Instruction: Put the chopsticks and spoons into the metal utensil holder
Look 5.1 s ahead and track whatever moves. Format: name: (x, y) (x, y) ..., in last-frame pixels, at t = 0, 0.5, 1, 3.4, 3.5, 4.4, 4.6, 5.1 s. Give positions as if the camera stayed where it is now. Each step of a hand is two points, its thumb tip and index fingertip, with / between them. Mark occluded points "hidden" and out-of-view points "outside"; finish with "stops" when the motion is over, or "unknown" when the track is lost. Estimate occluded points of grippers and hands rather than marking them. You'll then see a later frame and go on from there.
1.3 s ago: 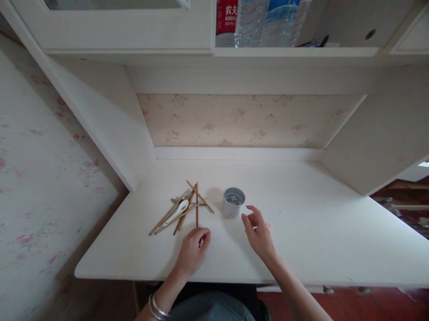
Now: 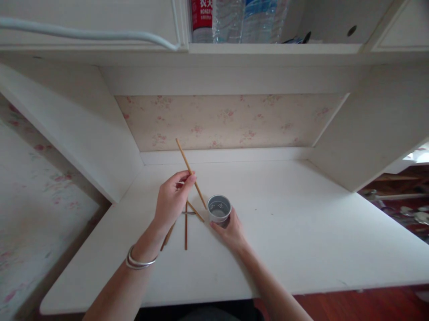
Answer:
wooden chopstick: (191, 174) (218, 189) (218, 190) (222, 193) stops
wooden chopstick: (192, 207) (192, 207) (192, 207) (190, 173) (205, 171) (222, 192) stops
left hand: (194, 177)/(194, 175) (220, 189)/(222, 190) (220, 191)/(221, 191) (224, 220)/(220, 207) unknown
right hand: (214, 223)/(223, 204) (214, 224)/(222, 203) (214, 224)/(223, 203) (185, 172)/(187, 173) (201, 166)/(202, 169) (223, 191)/(220, 194) (222, 191)/(219, 194) (225, 197)/(223, 192)

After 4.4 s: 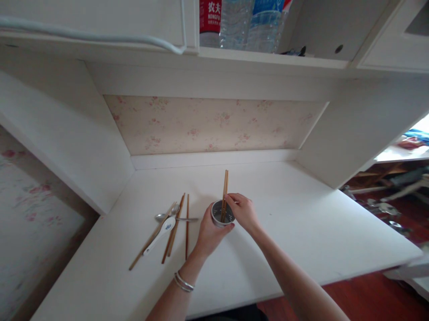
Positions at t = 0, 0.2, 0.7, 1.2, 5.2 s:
left hand: (233, 224)/(220, 203) (232, 224)/(221, 203) (233, 224)/(222, 202) (229, 229)/(222, 205) (227, 211)/(219, 197)
right hand: (227, 195)/(223, 198) (226, 195)/(222, 198) (230, 201)/(226, 196) (221, 226)/(225, 206) (222, 226)/(225, 206)

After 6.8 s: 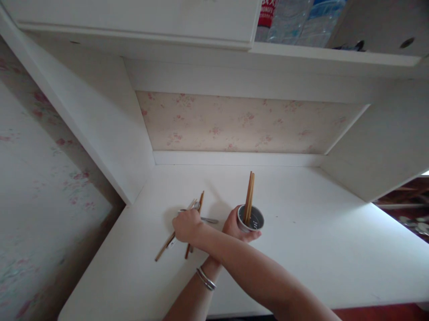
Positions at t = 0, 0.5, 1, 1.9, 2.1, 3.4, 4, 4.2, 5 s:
wooden chopstick: (172, 237) (170, 222) (259, 184) (257, 199) (255, 199) (254, 200) hidden hidden hidden
wooden chopstick: (200, 203) (200, 203) (200, 203) (200, 203) (200, 203) (206, 209) (218, 220) (232, 223) (237, 174)
left hand: (262, 236)/(247, 208) (262, 234)/(248, 209) (264, 234)/(251, 209) (265, 233)/(251, 207) (264, 234)/(249, 207) (213, 225)/(211, 223) (213, 231)/(210, 234) (224, 234)/(223, 239) (248, 190)/(243, 190)
right hand: (178, 230)/(179, 228) (177, 222)/(172, 217) (259, 188)/(254, 182) (260, 195)/(253, 199) (257, 197)/(251, 202) (248, 232)/(252, 209) stops

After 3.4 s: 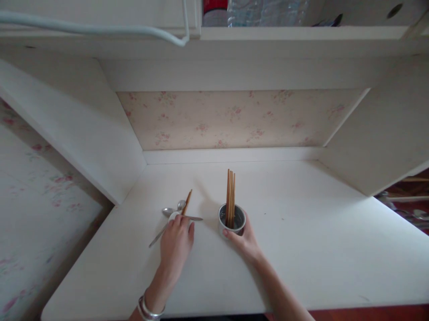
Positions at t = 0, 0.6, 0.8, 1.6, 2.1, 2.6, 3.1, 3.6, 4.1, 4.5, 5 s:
wooden chopstick: (186, 208) (198, 218) (212, 221) (208, 172) (226, 189) (227, 196) (227, 197) hidden hidden hidden hidden
dark wooden chopstick: (184, 209) (184, 209) (184, 209) (184, 209) (184, 209) (184, 209) (184, 209) (184, 209) (167, 227) (169, 225) (171, 223)
left hand: (191, 224)/(191, 222) (192, 230)/(191, 233) (203, 232)/(203, 237) (217, 189)/(216, 188) (227, 203)/(228, 202) (228, 205)/(228, 203) (241, 235)/(226, 202) (238, 229)/(229, 209) (238, 238)/(228, 207) stops
right hand: (224, 230)/(232, 206) (225, 231)/(232, 207) (225, 232)/(232, 207) (225, 231)/(232, 207) (226, 230)/(232, 206) (225, 231)/(232, 206) (227, 231)/(231, 208) (211, 233)/(207, 230) (177, 234)/(175, 232) (178, 232)/(177, 231) (176, 233)/(174, 229)

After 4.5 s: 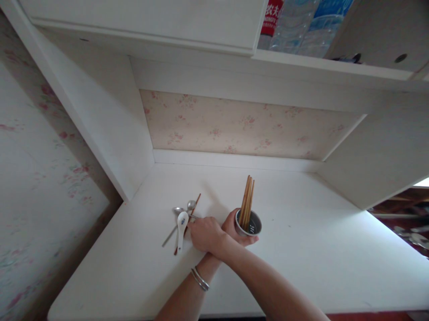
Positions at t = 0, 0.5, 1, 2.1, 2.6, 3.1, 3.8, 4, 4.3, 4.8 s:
dark wooden chopstick: (188, 224) (189, 223) (188, 222) (202, 229) (212, 220) (243, 182) (258, 200) (256, 203) stops
right hand: (195, 232)/(193, 231) (193, 233)/(189, 229) (194, 229)/(191, 228) (199, 231)/(199, 231) (208, 222)/(209, 223) (242, 202)/(247, 180) (259, 204)/(253, 206) (258, 209)/(250, 210) (257, 210)/(250, 210) (252, 236)/(253, 207)

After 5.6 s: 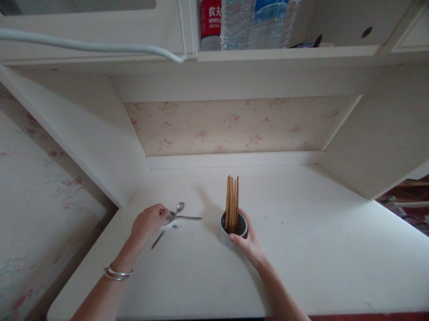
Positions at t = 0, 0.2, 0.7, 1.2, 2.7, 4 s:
metal spoon: (181, 217) (181, 216) (183, 211) (187, 199) (193, 204) (193, 204)
metal spoon: (168, 225) (168, 225) (168, 225) (175, 207) (185, 191) (225, 214)
left hand: (168, 211)/(167, 215) (166, 214)/(162, 220) (170, 201)/(169, 206) (174, 191)/(175, 194) (186, 193)/(187, 190) (227, 213)/(228, 212)

